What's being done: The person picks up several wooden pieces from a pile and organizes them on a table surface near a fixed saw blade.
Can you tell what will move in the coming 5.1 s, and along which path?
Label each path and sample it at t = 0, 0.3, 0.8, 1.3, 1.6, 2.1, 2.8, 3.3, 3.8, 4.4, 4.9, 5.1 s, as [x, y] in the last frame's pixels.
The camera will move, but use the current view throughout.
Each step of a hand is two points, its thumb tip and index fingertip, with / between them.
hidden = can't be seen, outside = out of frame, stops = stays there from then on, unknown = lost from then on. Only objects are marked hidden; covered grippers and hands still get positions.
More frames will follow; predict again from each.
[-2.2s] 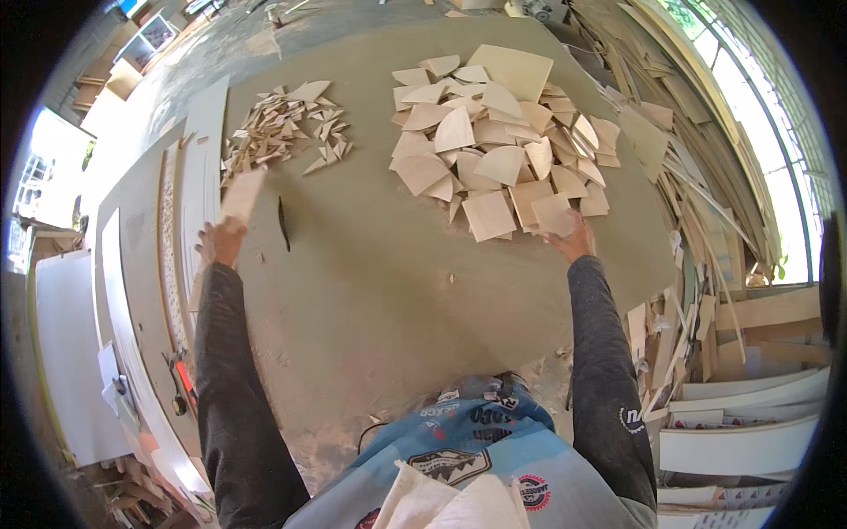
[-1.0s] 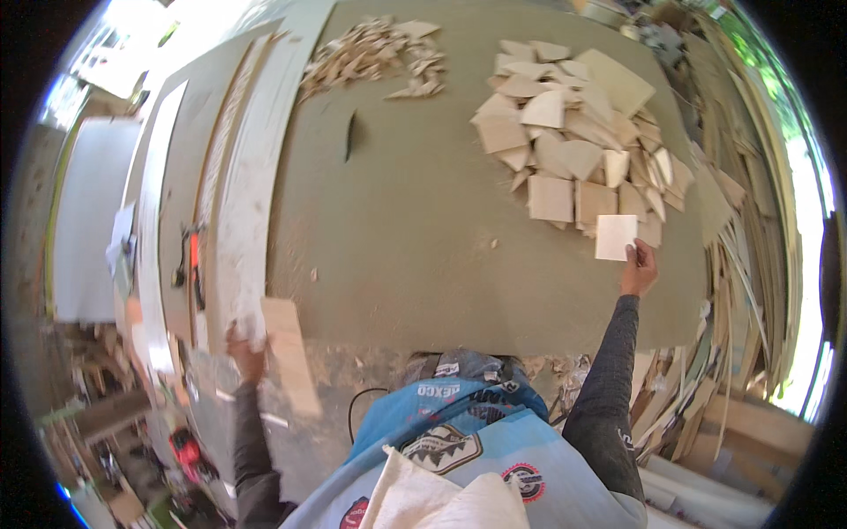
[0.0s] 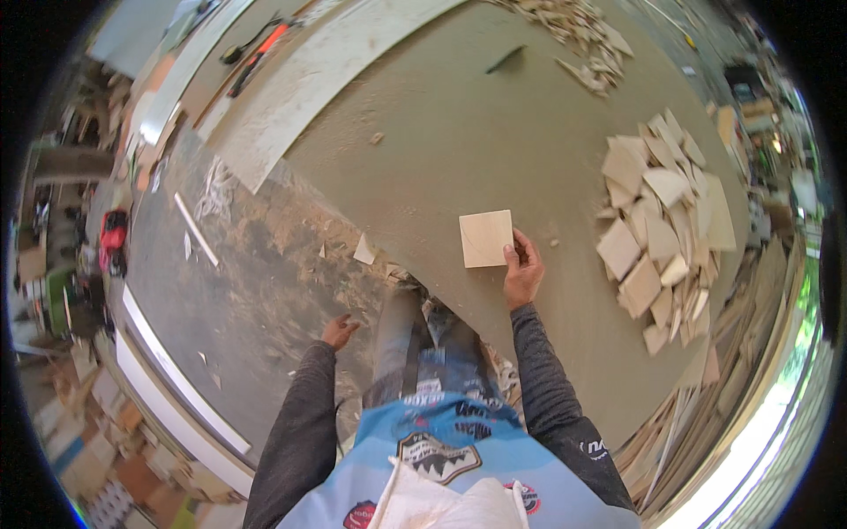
long plywood strip: [364, 249] [364, 249] [364, 249] [380, 220] [375, 227] [303, 275] [225, 349] [162, 208] [324, 72] [344, 57] [341, 65] [339, 64]
square plywood piece: [487, 238] [469, 231] [510, 236] [510, 235] [510, 234] [482, 230] [457, 233] [533, 263] [492, 232] [491, 217] [483, 133] [482, 119]
left hand: [358, 323]/[350, 315] [332, 309]/[325, 305] [354, 261]/[350, 258] [375, 255]/[365, 241] [368, 271]/[367, 269] [294, 320]/[292, 300] [253, 375]/[233, 363] [211, 290]/[185, 270] [280, 155]/[293, 116] [335, 122]/[317, 93] [340, 149]/[306, 88] [338, 150]/[304, 90]
right hand: [509, 246]/[514, 232] [491, 232]/[495, 215] [522, 231]/[527, 220] [534, 241]/[546, 231] [520, 230]/[532, 224] [502, 227]/[510, 216] [480, 232]/[481, 223] [544, 281]/[541, 279] [507, 269]/[517, 268] [470, 239]/[508, 223] [473, 158]/[499, 130] [474, 143]/[499, 116]

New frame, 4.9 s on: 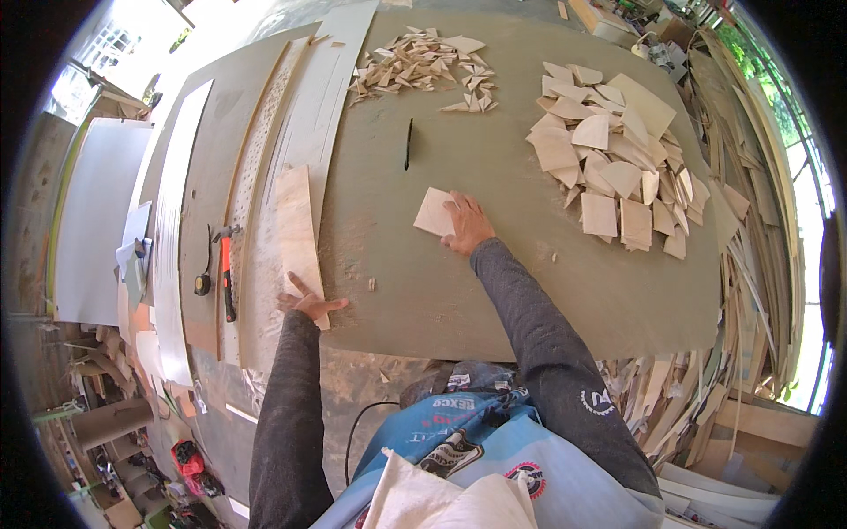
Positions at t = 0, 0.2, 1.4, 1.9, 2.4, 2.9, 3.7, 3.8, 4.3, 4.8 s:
square plywood piece: [438, 213] [429, 202] [423, 186] [421, 185] [421, 182] [420, 181] [420, 179] [419, 178] [417, 172] [417, 180]
right hand: [447, 240]/[448, 203] [439, 228]/[439, 191] [435, 208]/[432, 175] [434, 206]/[431, 172] [432, 203]/[431, 171] [430, 203]/[430, 172] [429, 200]/[430, 170] [428, 199]/[429, 169] [425, 193]/[429, 164] [425, 202]/[428, 171]

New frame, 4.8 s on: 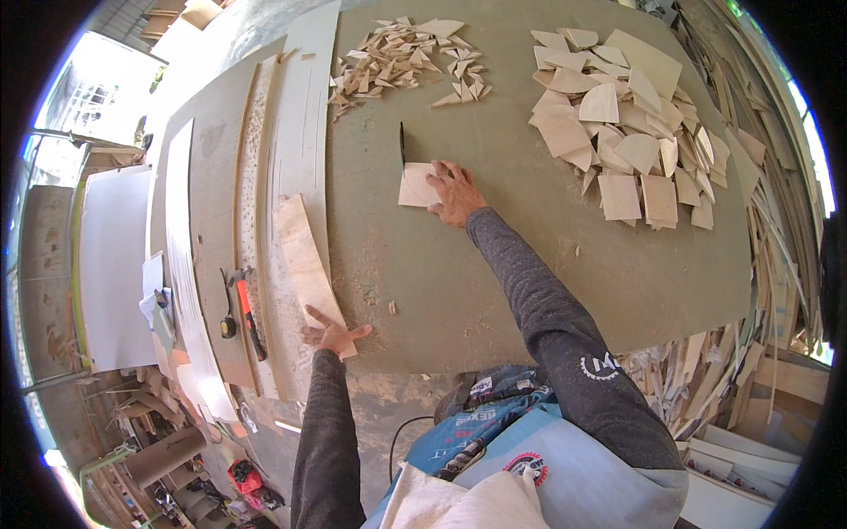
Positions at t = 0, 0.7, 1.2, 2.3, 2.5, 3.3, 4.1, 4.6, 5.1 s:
square plywood piece: [422, 185] [418, 178] [421, 185] [423, 184] [422, 186] [420, 181] [419, 181] [418, 176] [417, 164]
right hand: [433, 209]/[431, 176] [429, 203]/[429, 172] [432, 210]/[430, 178] [437, 208]/[432, 176] [437, 212]/[431, 179] [430, 205]/[430, 174] [431, 205]/[431, 172] [429, 199]/[430, 168] [428, 188]/[430, 157]

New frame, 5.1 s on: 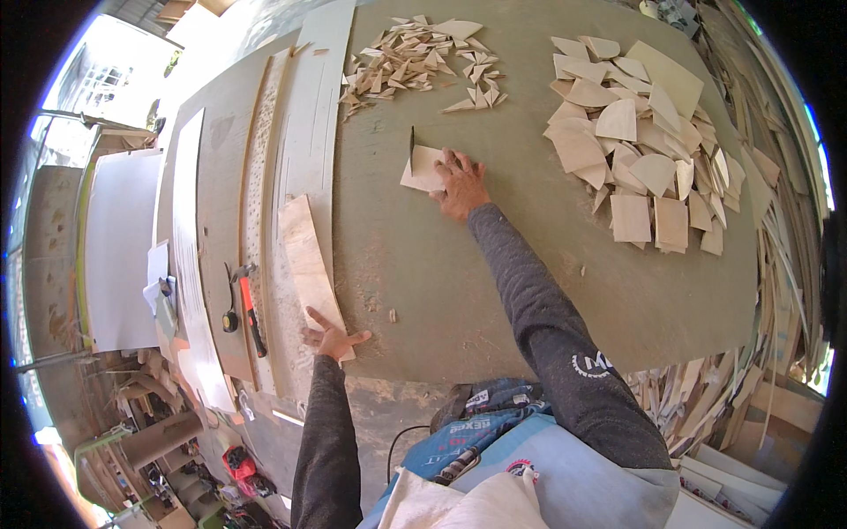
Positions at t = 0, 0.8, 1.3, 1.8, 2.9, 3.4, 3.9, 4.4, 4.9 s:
right hand: [436, 196]/[439, 164] [443, 204]/[442, 170] [445, 214]/[442, 181] [443, 211]/[442, 178] [443, 210]/[442, 178] [443, 208]/[442, 177] [441, 216]/[441, 185] [440, 214]/[441, 182] [439, 210]/[440, 178]

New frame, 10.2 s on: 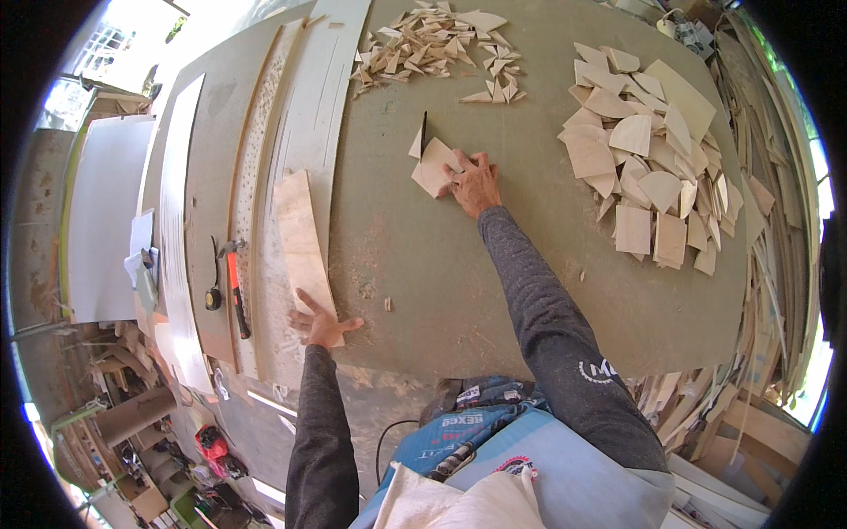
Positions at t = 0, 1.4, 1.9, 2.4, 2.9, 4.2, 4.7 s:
square plywood piece: [437, 168] [436, 161] [438, 154] [438, 149] [439, 164] stops
right hand: [447, 189]/[445, 169] [441, 184]/[444, 162] [447, 174]/[445, 157] [448, 168]/[446, 152] [450, 181]/[443, 166] stops

